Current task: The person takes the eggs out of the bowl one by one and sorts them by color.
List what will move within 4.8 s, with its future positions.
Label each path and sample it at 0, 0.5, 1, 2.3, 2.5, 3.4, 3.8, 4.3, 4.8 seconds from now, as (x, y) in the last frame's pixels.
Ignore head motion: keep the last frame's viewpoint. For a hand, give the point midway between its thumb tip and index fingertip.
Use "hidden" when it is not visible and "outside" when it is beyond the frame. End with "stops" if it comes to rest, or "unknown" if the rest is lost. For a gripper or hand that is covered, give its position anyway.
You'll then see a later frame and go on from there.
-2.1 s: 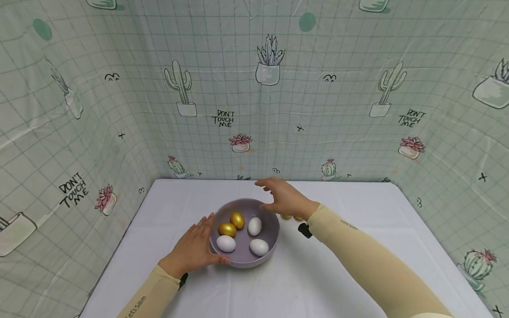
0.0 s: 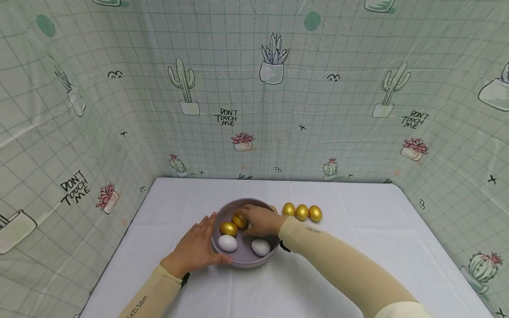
golden egg: (239, 221) (240, 224) (241, 229) (247, 211) (254, 206) (318, 195) (329, 201) (329, 207) (328, 209)
right hand: (242, 223) (241, 225) (241, 227) (248, 211) (255, 206) (317, 195) (327, 201) (328, 206) (328, 209)

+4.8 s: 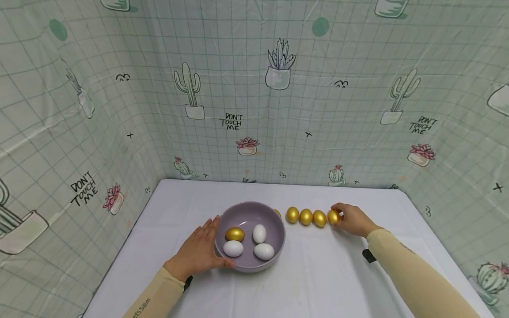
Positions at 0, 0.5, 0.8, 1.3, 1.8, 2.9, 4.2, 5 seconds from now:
right hand: (332, 216) (332, 218) (332, 219) (337, 213) (328, 199) (250, 209) (230, 226) (228, 235)

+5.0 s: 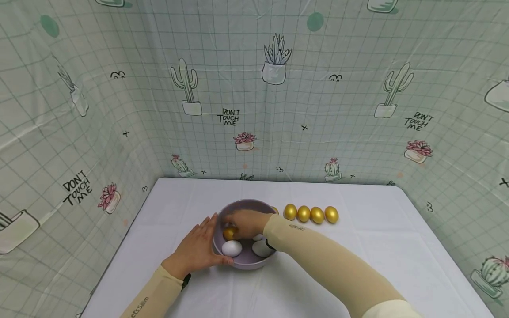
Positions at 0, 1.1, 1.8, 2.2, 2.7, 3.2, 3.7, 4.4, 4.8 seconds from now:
golden egg: (230, 233) (231, 233) (245, 207) (273, 192) (310, 189) (334, 197) (343, 208) (344, 214) (344, 214)
right hand: (229, 230) (232, 235) (246, 206) (273, 192) (309, 190) (332, 198) (342, 208) (343, 215) (343, 214)

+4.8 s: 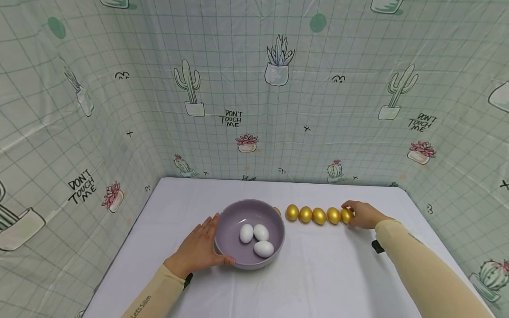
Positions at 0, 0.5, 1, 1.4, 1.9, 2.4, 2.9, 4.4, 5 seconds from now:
right hand: (345, 216) (345, 216) (351, 212) (354, 199) (331, 185) (290, 191) (262, 219) (259, 231) (259, 230)

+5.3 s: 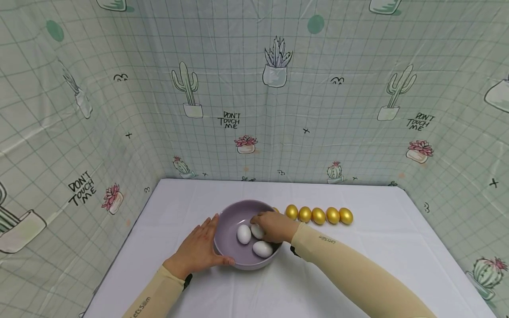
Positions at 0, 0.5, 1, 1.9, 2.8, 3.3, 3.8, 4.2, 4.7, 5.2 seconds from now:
white egg: (258, 231) (257, 229) (257, 227) (287, 210) (301, 234) (299, 236) stops
right hand: (259, 229) (259, 229) (260, 226) (287, 210) (301, 232) (300, 235) (299, 235) (300, 233) (295, 215) (264, 213)

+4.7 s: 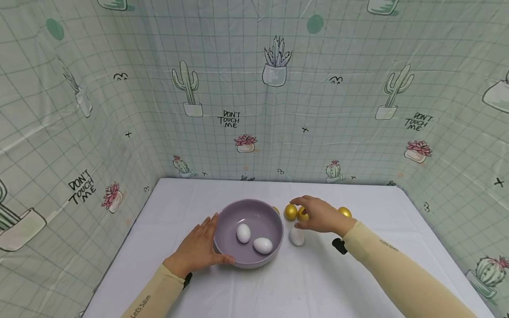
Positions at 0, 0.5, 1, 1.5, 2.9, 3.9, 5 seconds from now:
white egg: (243, 233) (243, 233) (243, 233) (243, 232) (244, 235) (270, 213) (318, 230)
right hand: (294, 214) (264, 212) (246, 221) (246, 230) (244, 235) (269, 214) (316, 229)

